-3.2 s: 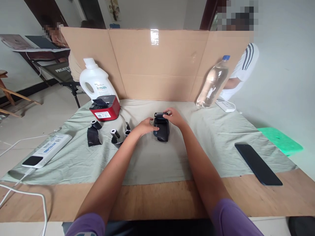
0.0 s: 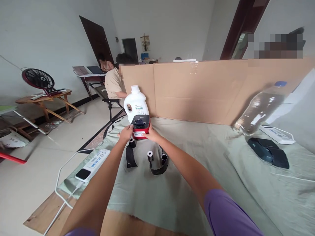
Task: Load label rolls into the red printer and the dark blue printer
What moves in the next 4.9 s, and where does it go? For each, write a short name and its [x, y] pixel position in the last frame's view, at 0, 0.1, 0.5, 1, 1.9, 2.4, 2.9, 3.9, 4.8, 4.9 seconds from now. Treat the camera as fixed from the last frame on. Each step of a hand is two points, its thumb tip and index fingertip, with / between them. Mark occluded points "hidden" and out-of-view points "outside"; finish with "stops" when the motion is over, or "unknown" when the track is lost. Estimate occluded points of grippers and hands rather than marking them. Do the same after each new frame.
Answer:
red label printer: [141, 127] [142, 125] [171, 122] [209, 151] [207, 155] [207, 156] [207, 156] [206, 154] [198, 149] [197, 148]
left hand: [133, 125]/[134, 127] [134, 124]/[136, 127] [160, 121]/[159, 116] [193, 153]/[188, 143] [195, 155]/[190, 144] [196, 157]/[189, 145] [195, 157]/[191, 151] [194, 157]/[193, 150] unknown

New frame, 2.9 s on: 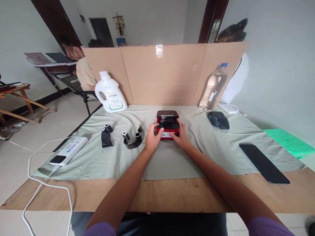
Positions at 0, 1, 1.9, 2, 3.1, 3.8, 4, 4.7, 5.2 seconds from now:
red label printer: [168, 125] [167, 123] [165, 121] [165, 120] [167, 118] [168, 122] stops
black label roll with white core: [127, 138] [127, 138] [127, 138] [127, 138] [132, 128] [165, 125] [165, 125] [166, 127] hidden
black label roll with white core: hidden hidden [127, 114] [124, 117] [120, 123] stops
right hand: [170, 133]/[176, 119] [168, 123]/[167, 124] [121, 110]/[122, 108] [120, 116]/[121, 113] [134, 124]/[138, 122] [168, 121]/[166, 119] [168, 122]/[166, 120] [176, 109]/[173, 108] [175, 120]/[172, 112]

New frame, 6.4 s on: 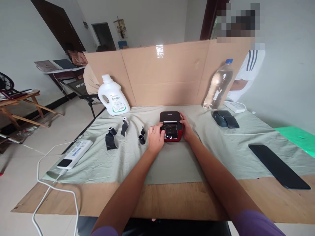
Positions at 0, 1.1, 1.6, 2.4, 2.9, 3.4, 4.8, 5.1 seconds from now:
red label printer: [172, 126] [171, 127] [159, 109] [119, 114] stops
dark blue label printer: [225, 119] [225, 119] [225, 119] [225, 119] [225, 119] [225, 119] [171, 128] [171, 132]
thin black label roll: [142, 138] [142, 138] [142, 138] [142, 138] [141, 136] [123, 135] [122, 138] [122, 138]
left hand: [163, 130]/[164, 124] [143, 121]/[139, 116] [150, 105]/[153, 103] [112, 112]/[115, 111] [143, 134]/[141, 131] [125, 140]/[120, 133] [163, 130]/[164, 135] [161, 133]/[165, 132]
right hand: [180, 121]/[179, 112] [181, 119]/[178, 114] [162, 121]/[168, 102] [120, 118]/[121, 106] [167, 132]/[166, 130] [221, 131]/[222, 129] [160, 135]/[171, 121] [176, 129]/[176, 123]

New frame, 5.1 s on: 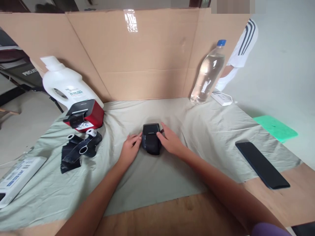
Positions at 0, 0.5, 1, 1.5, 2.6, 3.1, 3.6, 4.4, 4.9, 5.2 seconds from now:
dark blue label printer: [152, 138] [152, 139] [152, 136] [151, 132] [149, 126] [150, 129] [151, 132] stops
thin black label roll: [86, 149] [86, 149] [86, 149] [86, 149] [86, 149] [86, 149] [110, 141] [140, 132] [150, 130] [152, 131]
black label roll with white core: hidden hidden [152, 133] [151, 130] [105, 124] [108, 128] [110, 130] stops
left hand: [141, 138]/[146, 136] [139, 142]/[146, 134] [143, 138]/[145, 132] [144, 139]/[145, 132] [140, 141]/[143, 142] unknown
right hand: [158, 133]/[160, 124] [161, 134]/[159, 129] [161, 128]/[157, 121] [155, 133]/[152, 129] [104, 121]/[103, 117] [90, 144]/[82, 142] [107, 131]/[117, 128] [142, 134]/[144, 136] [153, 124]/[151, 122] [155, 126]/[153, 125]

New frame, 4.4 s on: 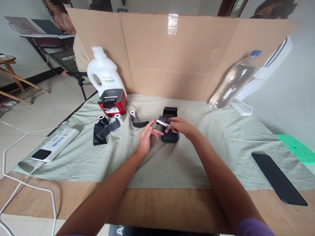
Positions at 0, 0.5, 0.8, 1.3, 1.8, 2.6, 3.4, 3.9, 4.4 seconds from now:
dark blue label printer: [170, 126] [170, 126] [170, 126] [170, 126] [171, 130] [186, 123] [226, 118] [224, 117] [224, 117]
thin black label roll: [163, 123] [170, 124] [170, 126] [170, 129] hidden hidden hidden hidden hidden
left hand: [153, 126]/[155, 119] [161, 130]/[159, 120] [163, 132]/[163, 123] [163, 138]/[170, 133] [164, 138]/[170, 134] [187, 136]/[180, 118] [222, 127]/[213, 112] [97, 94]/[97, 96] unknown
right hand: [166, 125]/[168, 127] [175, 119]/[172, 118] [174, 122]/[171, 121] [174, 115]/[174, 109] [173, 125]/[171, 119] [195, 109]/[188, 117] [245, 111]/[234, 113] [154, 102]/[151, 101] [115, 108]/[118, 97]

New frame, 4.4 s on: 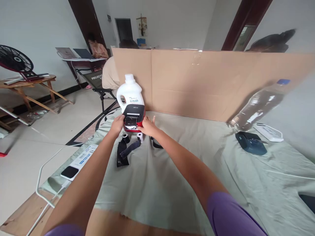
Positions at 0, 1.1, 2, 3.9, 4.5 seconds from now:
red label printer: [134, 118] [193, 146] [193, 145] hidden [194, 139]
black label roll with white core: [154, 142] [154, 142] [154, 142] [154, 142] [152, 133]
right hand: [137, 127]/[140, 116] [196, 161]/[209, 141] [209, 144]/[199, 141] [150, 128]/[149, 127] [152, 130]/[148, 126]

